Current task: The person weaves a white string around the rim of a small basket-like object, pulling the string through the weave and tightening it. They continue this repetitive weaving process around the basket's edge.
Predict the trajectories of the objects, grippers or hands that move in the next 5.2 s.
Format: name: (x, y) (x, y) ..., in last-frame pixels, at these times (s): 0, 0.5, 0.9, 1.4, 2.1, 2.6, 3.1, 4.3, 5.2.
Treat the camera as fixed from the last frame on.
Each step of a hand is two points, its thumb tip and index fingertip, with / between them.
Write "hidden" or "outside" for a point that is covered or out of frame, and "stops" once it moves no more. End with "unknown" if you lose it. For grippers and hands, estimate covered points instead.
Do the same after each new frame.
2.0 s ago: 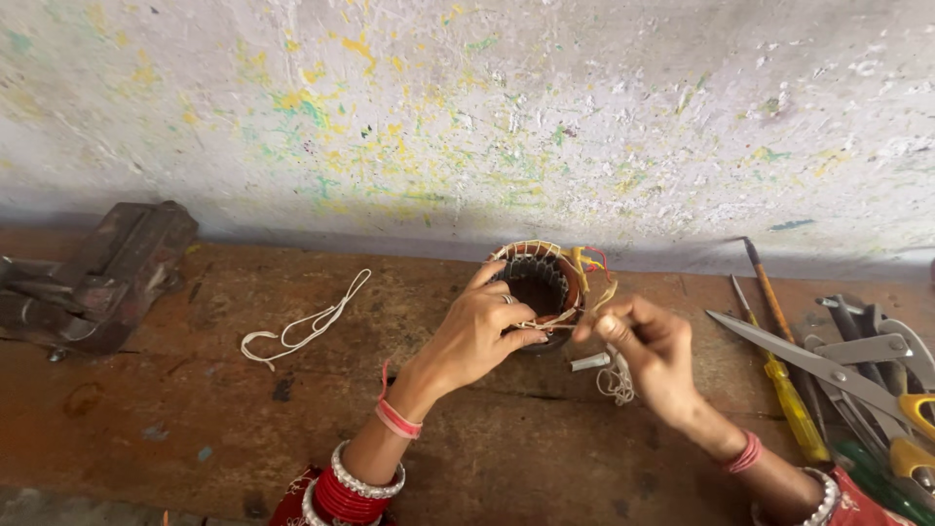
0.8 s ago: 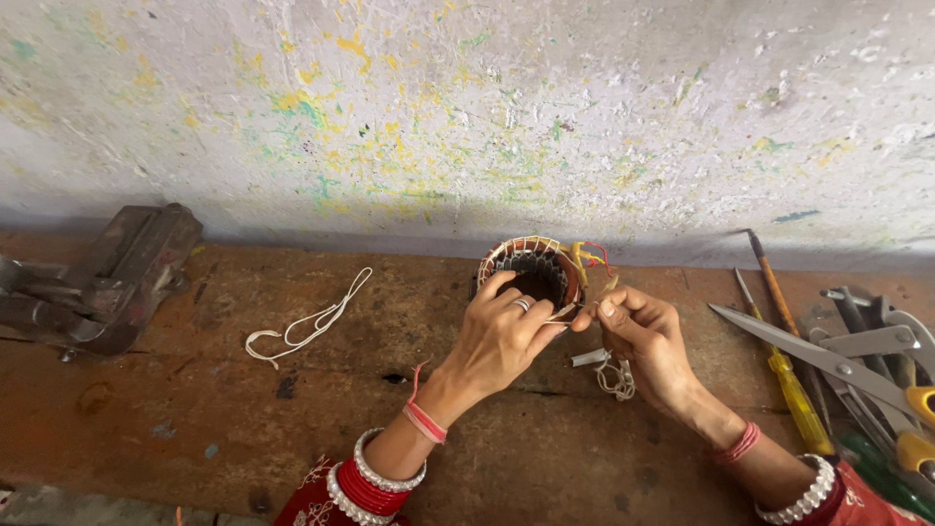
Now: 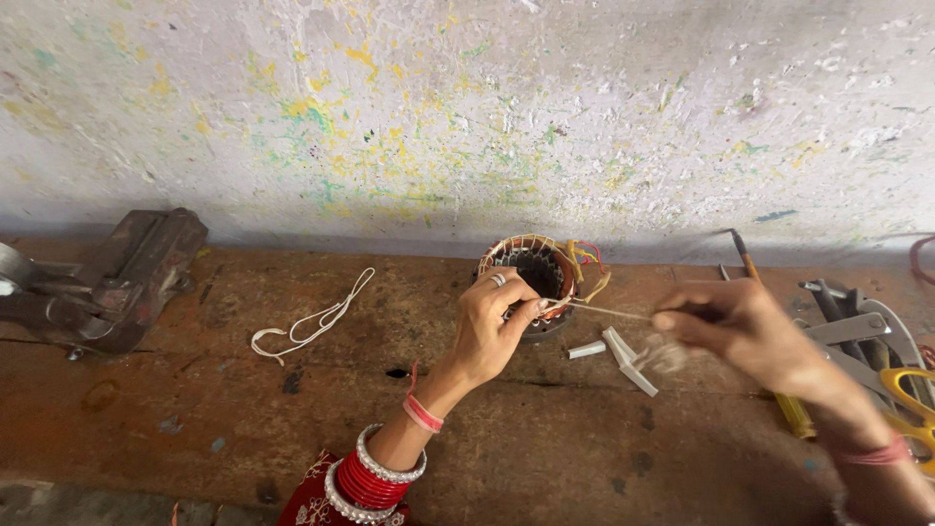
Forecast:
white lacing string: (628, 317) (726, 287) (620, 351) (586, 292) (587, 299) (623, 257) (648, 229) (598, 278) (607, 309)
left hand: (538, 302)/(530, 303) (537, 298)/(524, 305) (546, 290)/(534, 298) (563, 287)/(556, 296) (568, 279)/(562, 283) (563, 280)/(555, 290) (564, 262)/(558, 273) (570, 264)/(568, 264) (575, 279)/(575, 276)
right hand: (669, 330)/(658, 328) (829, 280)/(820, 274) (698, 299)/(681, 304) (613, 255)/(598, 255) (580, 281)/(577, 273) (674, 234)/(659, 227) (735, 184)/(738, 181) (654, 252)/(647, 249) (636, 381)/(643, 385)

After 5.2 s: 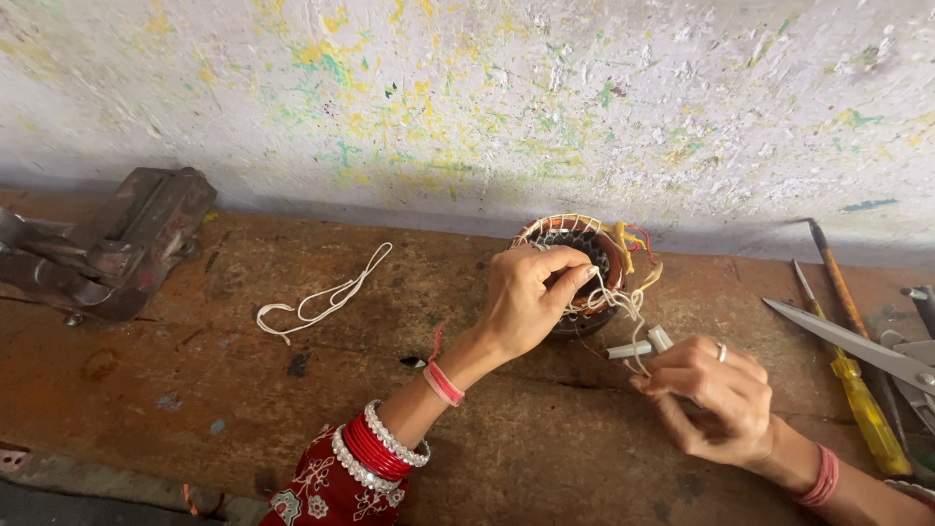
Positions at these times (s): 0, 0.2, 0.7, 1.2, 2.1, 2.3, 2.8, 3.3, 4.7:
white lacing string: (621, 302) (623, 300) (625, 303) (624, 302) (639, 312) (641, 310) (643, 309) (643, 308) (610, 308)
left hand: (589, 269)/(589, 266) (592, 267)/(590, 264) (593, 271)/(591, 267) (593, 270)/(590, 268) (608, 281)/(604, 281) (609, 280)/(602, 281) (608, 278)/(604, 278) (607, 277)/(603, 278) (602, 256)/(600, 257)
right hand: (646, 380)/(653, 385) (652, 358)/(669, 364) (657, 362)/(681, 367) (644, 351)/(659, 355) (658, 369)/(667, 368) (665, 359)/(677, 363) (665, 358)/(682, 361) (667, 348)/(684, 352) (610, 288)/(595, 236)

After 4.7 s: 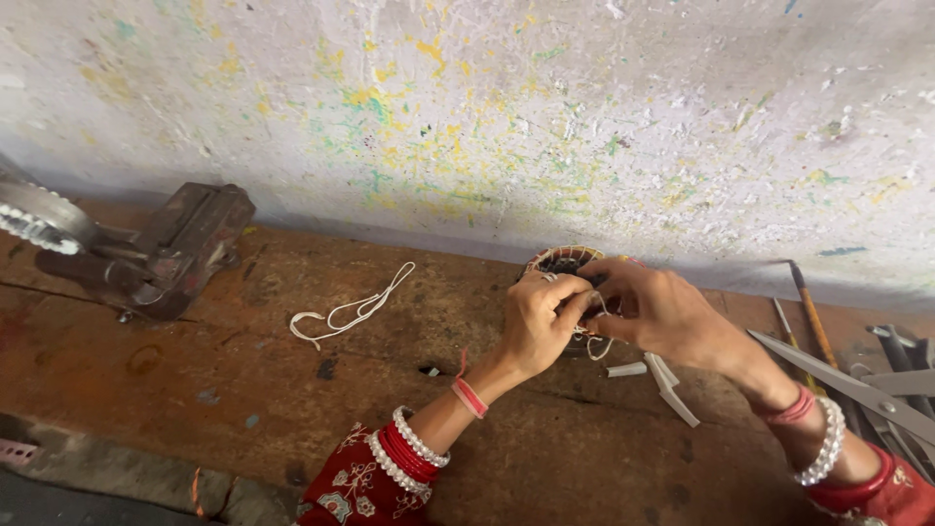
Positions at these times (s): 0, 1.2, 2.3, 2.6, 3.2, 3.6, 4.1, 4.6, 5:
white lacing string: (598, 339) (589, 333) (600, 338) (602, 336) (611, 318) (620, 276) (625, 312) (680, 297) (595, 315)
right hand: (599, 321)/(589, 272) (599, 377)/(588, 321) (599, 319)/(584, 310) (593, 314)/(581, 303) (610, 286)/(594, 273) (667, 236)/(641, 218) (696, 271)/(675, 275) (889, 185)/(830, 166) (598, 324)/(590, 304)

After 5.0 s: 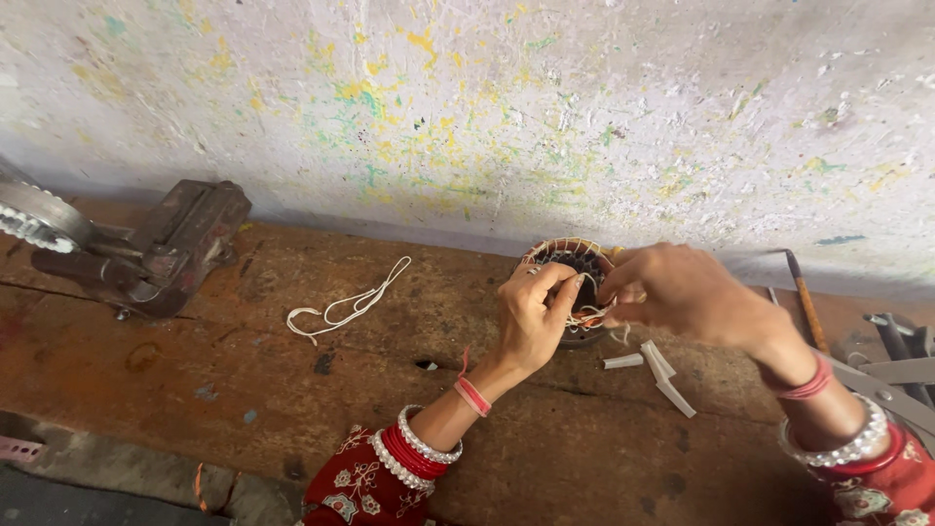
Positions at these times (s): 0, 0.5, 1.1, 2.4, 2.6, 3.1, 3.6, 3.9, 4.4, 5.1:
white lacing string: (596, 311) (604, 326) (619, 283) (592, 303) (593, 306) (614, 302) (626, 295) (627, 300) (601, 311) (607, 339)
left hand: (578, 278)/(577, 279) (579, 282)/(575, 282) (579, 280)/(574, 282) (578, 281)/(574, 284) (583, 283)/(579, 283) (602, 308)/(594, 301) (576, 318)/(572, 306) (573, 321)/(574, 312) (578, 320)/(580, 313) (578, 332)/(574, 323)
right hand: (599, 321)/(591, 300) (602, 311)/(593, 299) (677, 243)/(663, 261) (609, 303)/(604, 294) (603, 295)/(605, 290) (621, 296)/(617, 285) (657, 280)/(656, 269) (655, 290)/(650, 276) (623, 274)/(619, 293) (611, 301)/(611, 325)

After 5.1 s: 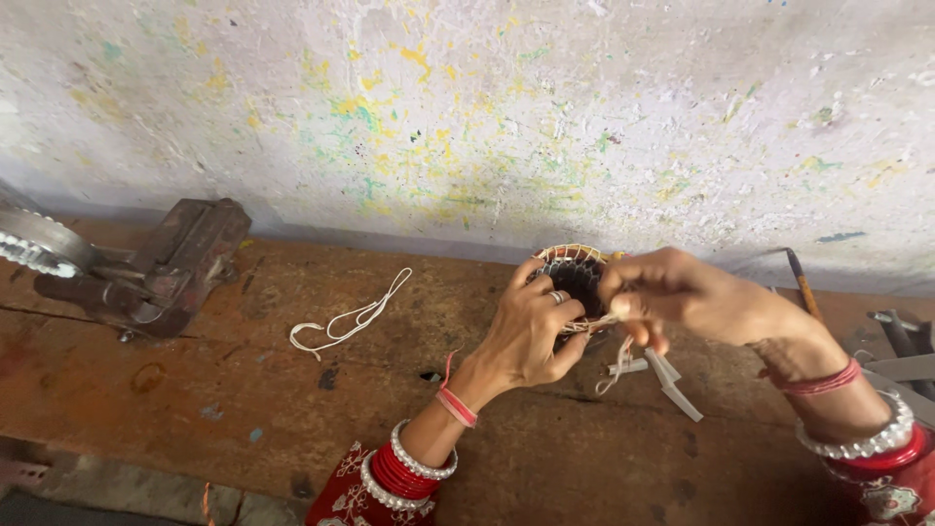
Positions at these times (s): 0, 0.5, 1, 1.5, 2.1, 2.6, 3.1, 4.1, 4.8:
white lacing string: (611, 343) (613, 332) (616, 332) (610, 321) (610, 322) (601, 376) (608, 314) (651, 261) (616, 298)
left hand: (581, 337)/(576, 328) (609, 337)/(589, 329) (606, 334)/(593, 332) (598, 343)/(569, 333) (601, 344)/(573, 338) (593, 342)/(564, 333) (586, 351)/(570, 332) (574, 305)/(564, 315) (575, 303)/(569, 312)
right hand: (613, 306)/(614, 330) (608, 313)/(617, 333) (614, 298)/(610, 313) (612, 295)/(612, 313) (609, 298)/(608, 313) (578, 346)/(575, 338) (607, 261)/(601, 269) (731, 183)/(731, 158) (660, 277)/(661, 272)

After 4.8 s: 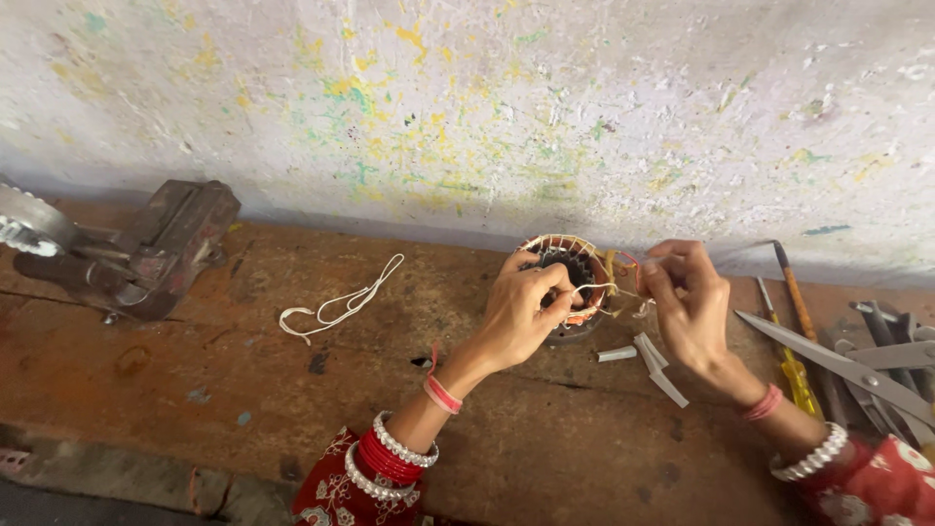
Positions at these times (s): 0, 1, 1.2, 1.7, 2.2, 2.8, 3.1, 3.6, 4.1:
white lacing string: (611, 289) (606, 289) (620, 298) (628, 308) (630, 316) (604, 297) (611, 301) stops
right hand: (654, 269)/(655, 264) (631, 326)/(608, 283) (647, 321)/(635, 319) (611, 397)/(597, 382) (610, 390)/(604, 384) (618, 324)/(626, 311) (614, 335)/(619, 327) (619, 353)/(626, 354) (620, 334)/(622, 333)

